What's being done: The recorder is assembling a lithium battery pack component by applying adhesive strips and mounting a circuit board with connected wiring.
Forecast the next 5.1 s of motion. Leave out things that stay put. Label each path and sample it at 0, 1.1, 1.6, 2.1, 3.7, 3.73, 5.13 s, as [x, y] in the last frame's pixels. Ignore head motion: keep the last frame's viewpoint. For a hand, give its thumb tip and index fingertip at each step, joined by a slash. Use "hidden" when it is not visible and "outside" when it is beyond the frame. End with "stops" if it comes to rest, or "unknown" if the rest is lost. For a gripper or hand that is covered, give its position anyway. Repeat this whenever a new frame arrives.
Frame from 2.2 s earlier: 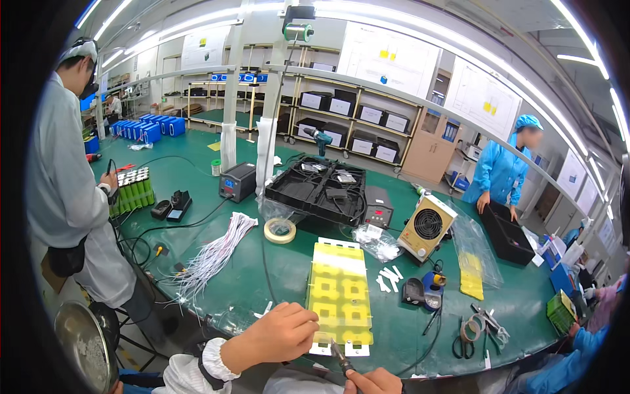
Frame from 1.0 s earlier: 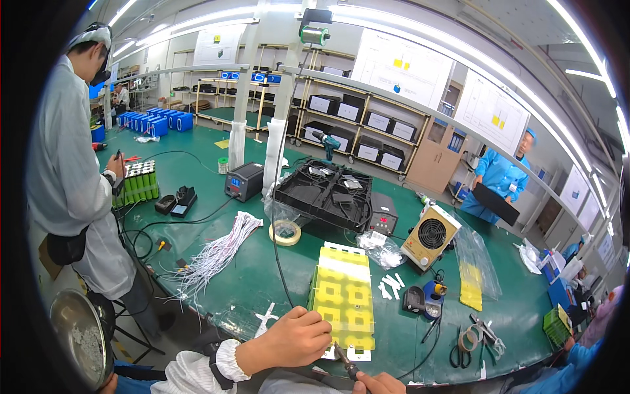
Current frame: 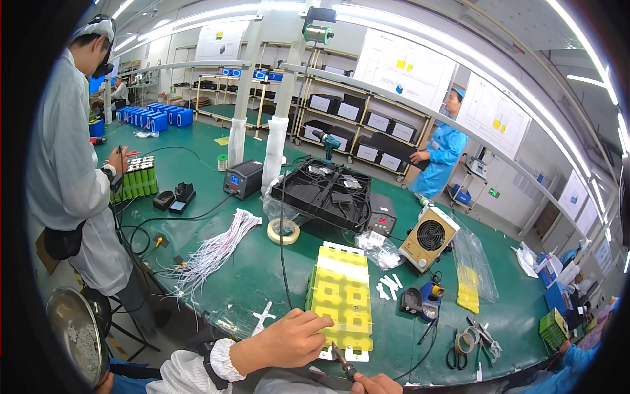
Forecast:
soldering iron: [349, 370] [347, 367] [352, 367] [353, 368] [465, 306] [462, 304] [456, 299]
solder wire in black sleeve: [283, 266] [267, 257] [274, 262] [285, 262] [306, 208] stops
left hand: [319, 348]/[315, 344] [303, 336]/[307, 334] [312, 341]/[314, 341] [320, 344]/[320, 342] [245, 293]/[245, 287] [243, 293]/[244, 287] [252, 310]/[243, 295]
right hand: [362, 381]/[364, 378] [354, 379]/[355, 376] [366, 379]/[366, 378] [364, 379]/[364, 377] [447, 299]/[444, 300] [442, 299]/[439, 300] [370, 292]/[375, 292]

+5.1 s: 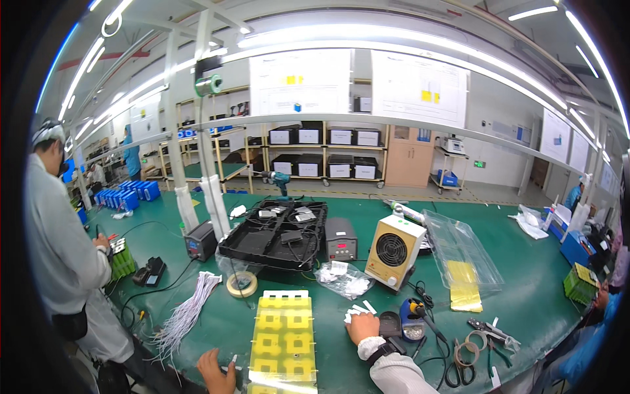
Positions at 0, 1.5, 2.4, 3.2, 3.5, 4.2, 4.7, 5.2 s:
white adhesive strip: hidden outside outside [298, 388] [296, 386] [246, 391] [249, 392] outside
left hand: [227, 363]/[214, 351] outside/[309, 388] outside/[308, 385] outside/[291, 380] [291, 391]/[288, 379] outside/[243, 379] outside/[239, 377] outside
right hand: [348, 323]/[355, 322] outside outside [307, 387]/[306, 387] [304, 386]/[298, 382] [374, 285]/[375, 278] [349, 287]/[346, 283] outside

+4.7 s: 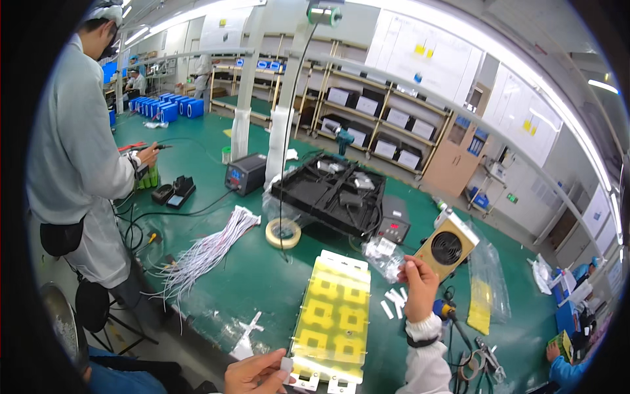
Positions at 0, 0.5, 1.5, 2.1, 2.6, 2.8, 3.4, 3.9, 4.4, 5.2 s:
white adhesive strip: [286, 365] [332, 392] [327, 345] [322, 344] [322, 345] [322, 345] [320, 345] [320, 345] [319, 343] [315, 341]
left hand: [283, 374]/[280, 348] outside/[325, 390] outside/[287, 379] outside/[276, 379] outside/[277, 378] outside/[277, 378] outside/[283, 377] outside/[284, 377] outside/[291, 377] outside/[301, 370]
right hand: [404, 269]/[401, 264] outside/[339, 393] [331, 329]/[334, 328] [327, 328]/[328, 328] [326, 329]/[328, 329] [327, 330]/[328, 330] [325, 329]/[327, 329] [323, 329]/[327, 328] [322, 328]/[326, 327] [328, 321]/[341, 300]

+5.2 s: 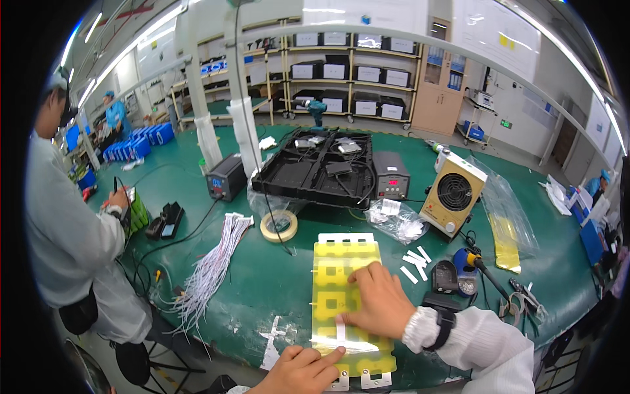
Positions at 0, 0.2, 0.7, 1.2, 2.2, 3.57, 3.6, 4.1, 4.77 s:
left hand: outside/[331, 371] outside/[337, 347] [332, 393]/[322, 350] [414, 346]/[406, 328] [388, 356]/[398, 346] [388, 349]/[403, 329] [389, 349]/[403, 330] [391, 350]/[396, 336] [407, 350]/[407, 340]
right hand: [348, 309]/[356, 283] [394, 254]/[408, 234] [397, 266]/[399, 267] [441, 294]/[446, 295] [401, 347]/[388, 345] [407, 342]/[398, 341] [409, 343]/[400, 342] [391, 341]/[387, 340] [393, 326]/[385, 327]

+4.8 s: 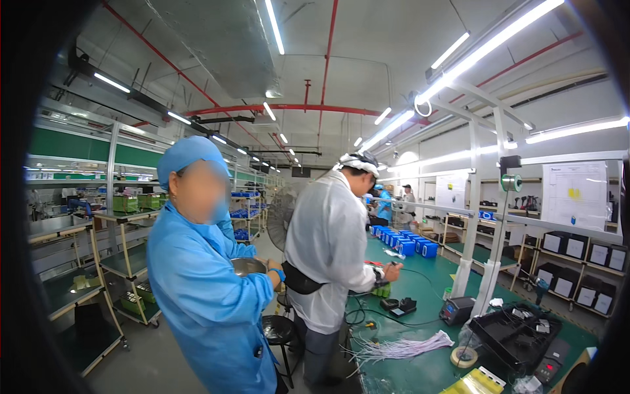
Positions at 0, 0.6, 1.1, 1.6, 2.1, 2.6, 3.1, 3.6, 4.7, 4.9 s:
left hand: outside [379, 370]/[383, 369] [376, 388]/[378, 385] outside outside outside outside outside outside outside

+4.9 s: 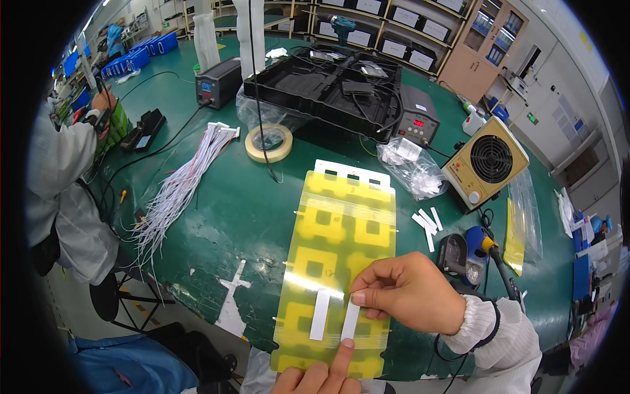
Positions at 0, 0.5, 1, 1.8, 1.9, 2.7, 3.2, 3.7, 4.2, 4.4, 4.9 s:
left hand: outside/[342, 380] outside/[344, 373] outside/[344, 379] [245, 289]/[236, 295] [250, 290]/[242, 294] [250, 289]/[244, 291] [245, 290]/[240, 289] [248, 286]/[242, 288] [252, 288]/[246, 291] stops
right hand: [357, 296]/[356, 297] [355, 299]/[356, 295] [384, 243]/[393, 220] [361, 343]/[362, 334] [363, 331]/[361, 323] [367, 340]/[357, 329] [433, 186]/[427, 186] [440, 183]/[440, 183] [340, 346]/[328, 331] [334, 337]/[339, 326] [335, 334]/[333, 326]

